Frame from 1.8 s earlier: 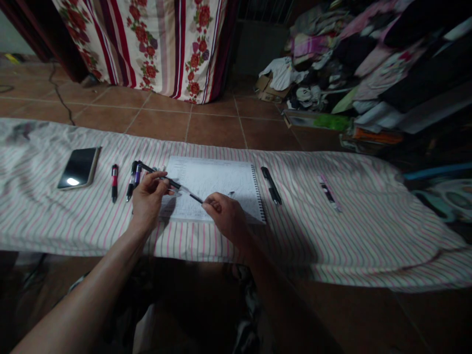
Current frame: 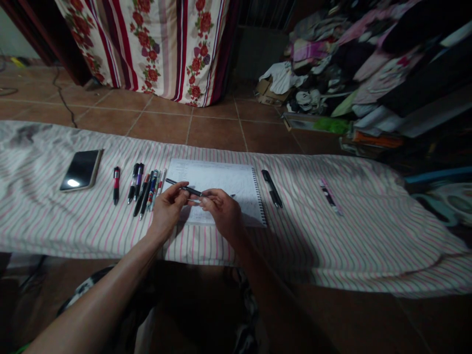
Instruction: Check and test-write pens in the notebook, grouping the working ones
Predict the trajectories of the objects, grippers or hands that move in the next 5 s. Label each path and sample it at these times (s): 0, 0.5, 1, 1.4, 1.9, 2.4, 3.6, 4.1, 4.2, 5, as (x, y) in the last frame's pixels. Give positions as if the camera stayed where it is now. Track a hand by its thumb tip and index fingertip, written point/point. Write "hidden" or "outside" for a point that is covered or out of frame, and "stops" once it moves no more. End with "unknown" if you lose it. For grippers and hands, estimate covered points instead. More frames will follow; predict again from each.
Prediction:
black click pen: (186, 189) (192, 196) (197, 197) (193, 193) (194, 194) (198, 198) (201, 202) stops
small pen tip cone: (233, 196) (233, 196) (233, 196) (233, 196) (233, 195) (233, 182) (225, 189) (223, 191) (222, 192) (220, 197)
left hand: (193, 191)/(190, 184) (194, 199)/(196, 192) (201, 200)/(200, 198) (199, 195)/(196, 190) (200, 196)/(199, 189) (204, 201)/(204, 194) (205, 206)/(208, 198) (205, 208)/(208, 198) (205, 208)/(208, 198) (203, 209)/(210, 202)
right hand: (203, 199)/(204, 195) (215, 192)/(211, 191) (215, 193)/(215, 181) (241, 190)/(237, 185) (234, 197)/(230, 195) (236, 184)/(231, 180) (225, 190)/(224, 186) (222, 193)/(221, 188) (222, 194)/(220, 188) (220, 199)/(218, 196)

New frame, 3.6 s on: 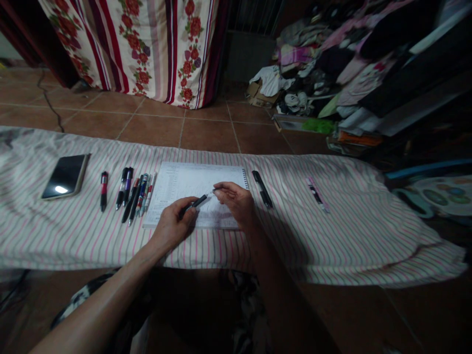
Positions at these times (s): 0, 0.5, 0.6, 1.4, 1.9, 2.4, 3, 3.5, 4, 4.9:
small pen tip cone: (215, 191) (212, 193) (211, 194) (210, 199) hidden hidden hidden hidden hidden hidden
left hand: (195, 209)/(199, 200) (196, 210)/(199, 200) (196, 211)/(199, 200) (194, 212)/(201, 204) (192, 213)/(200, 207) (191, 215)/(201, 205) (187, 207)/(194, 200) (190, 211)/(197, 204) (190, 211)/(198, 203) (190, 218)/(199, 208)
right hand: (215, 192)/(214, 188) (212, 195)/(211, 190) (212, 196)/(210, 190) (210, 201)/(208, 198) (210, 204)/(208, 203) (209, 200)/(211, 212) (208, 200)/(206, 192) (208, 201)/(206, 201) (208, 199)/(207, 204) (208, 205)/(207, 205)

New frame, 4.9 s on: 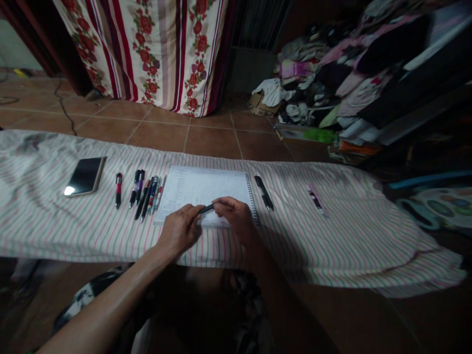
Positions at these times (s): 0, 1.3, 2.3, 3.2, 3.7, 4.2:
black click pen: (201, 210) outside outside outside outside outside
left hand: (198, 217)/(206, 209) outside outside outside outside outside

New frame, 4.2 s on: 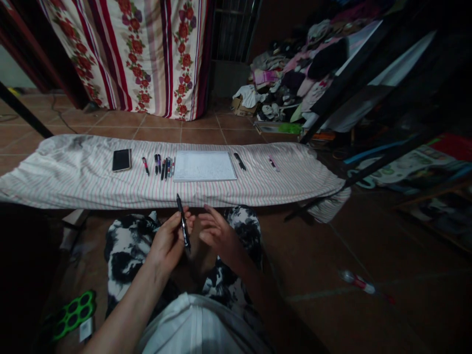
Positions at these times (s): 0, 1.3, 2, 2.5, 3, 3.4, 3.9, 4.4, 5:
black click pen: (183, 221) (188, 219) (182, 223) (187, 228) (200, 226) (217, 227) (225, 219) (257, 184) (253, 177)
left hand: (183, 216)/(188, 209) (190, 221)/(194, 215) (190, 227)/(190, 222) (192, 225)/(193, 221) (194, 222)/(193, 213) (208, 220)/(211, 215) (215, 216)/(215, 207) (219, 207)/(223, 207) (230, 188)/(235, 181)
right hand: (199, 235)/(204, 206) (209, 239)/(197, 241) (204, 263)/(201, 235) unknown

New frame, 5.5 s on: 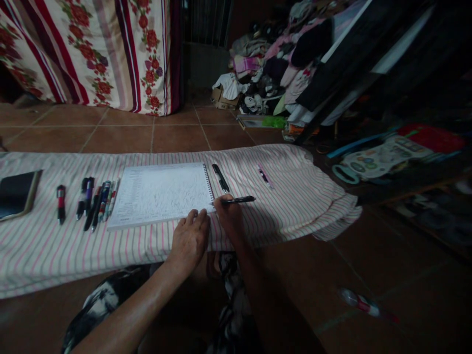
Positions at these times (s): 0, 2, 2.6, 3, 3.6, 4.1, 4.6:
black click pen: (234, 201) hidden (234, 174) (225, 176) (225, 175) (219, 175) (219, 175)
left hand: (205, 228)/(209, 219) (201, 231)/(210, 220) (200, 230)/(209, 220) (202, 230)/(210, 220) (202, 230)/(210, 221) (199, 229)/(203, 222) (118, 214)/(126, 207)

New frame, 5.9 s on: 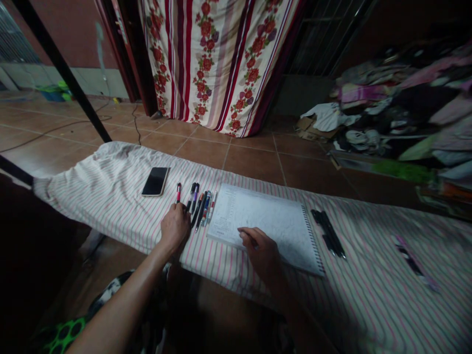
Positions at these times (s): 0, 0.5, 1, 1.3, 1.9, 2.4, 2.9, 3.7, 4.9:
black pen with clear barrel: (190, 200) (189, 196) (253, 225) (260, 224) (243, 219) (245, 220) (244, 223) stops
left hand: (187, 213)/(186, 209) (189, 205)/(188, 207) (241, 240)/(239, 242) (252, 240)/(251, 245) (250, 223)/(247, 222) (248, 224)/(247, 219) (252, 226)/(250, 224) stops
right hand: (244, 233)/(237, 232) (246, 234)/(240, 232) (250, 227)/(244, 222) (262, 226)/(253, 220) (270, 226)/(259, 230) (275, 227)/(268, 226) (276, 229)/(267, 226) (275, 226)/(270, 234) (274, 225)/(266, 234)

